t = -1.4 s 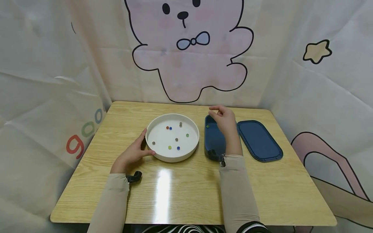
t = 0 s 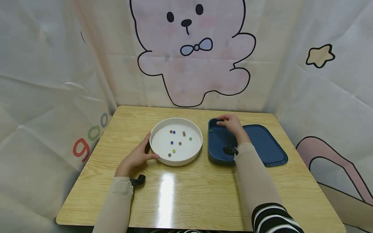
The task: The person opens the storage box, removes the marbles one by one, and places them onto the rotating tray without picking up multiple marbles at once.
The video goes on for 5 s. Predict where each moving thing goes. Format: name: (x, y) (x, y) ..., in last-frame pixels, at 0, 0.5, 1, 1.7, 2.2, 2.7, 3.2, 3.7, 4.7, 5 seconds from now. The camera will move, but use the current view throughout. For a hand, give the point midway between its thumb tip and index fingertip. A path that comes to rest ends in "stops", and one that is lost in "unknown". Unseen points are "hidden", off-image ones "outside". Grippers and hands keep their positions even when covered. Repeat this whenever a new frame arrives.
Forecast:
yellow-green glass marble: (211, 131) (211, 131) (211, 132) (214, 124) (214, 117) (206, 117) (192, 116) (181, 120) (179, 131) (179, 131)
right hand: (220, 121) (215, 128) (213, 131) (216, 123) (215, 117) (207, 117) (194, 117) (184, 121) (190, 116) (198, 116)

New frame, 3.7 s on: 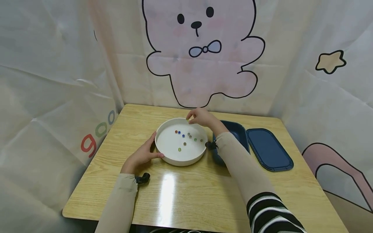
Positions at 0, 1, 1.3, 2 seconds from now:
yellow-green glass marble: (188, 121) (186, 131) stops
left hand: (162, 143) (163, 143) (161, 143) (153, 146)
right hand: (190, 121) (197, 117) (204, 117) (224, 130)

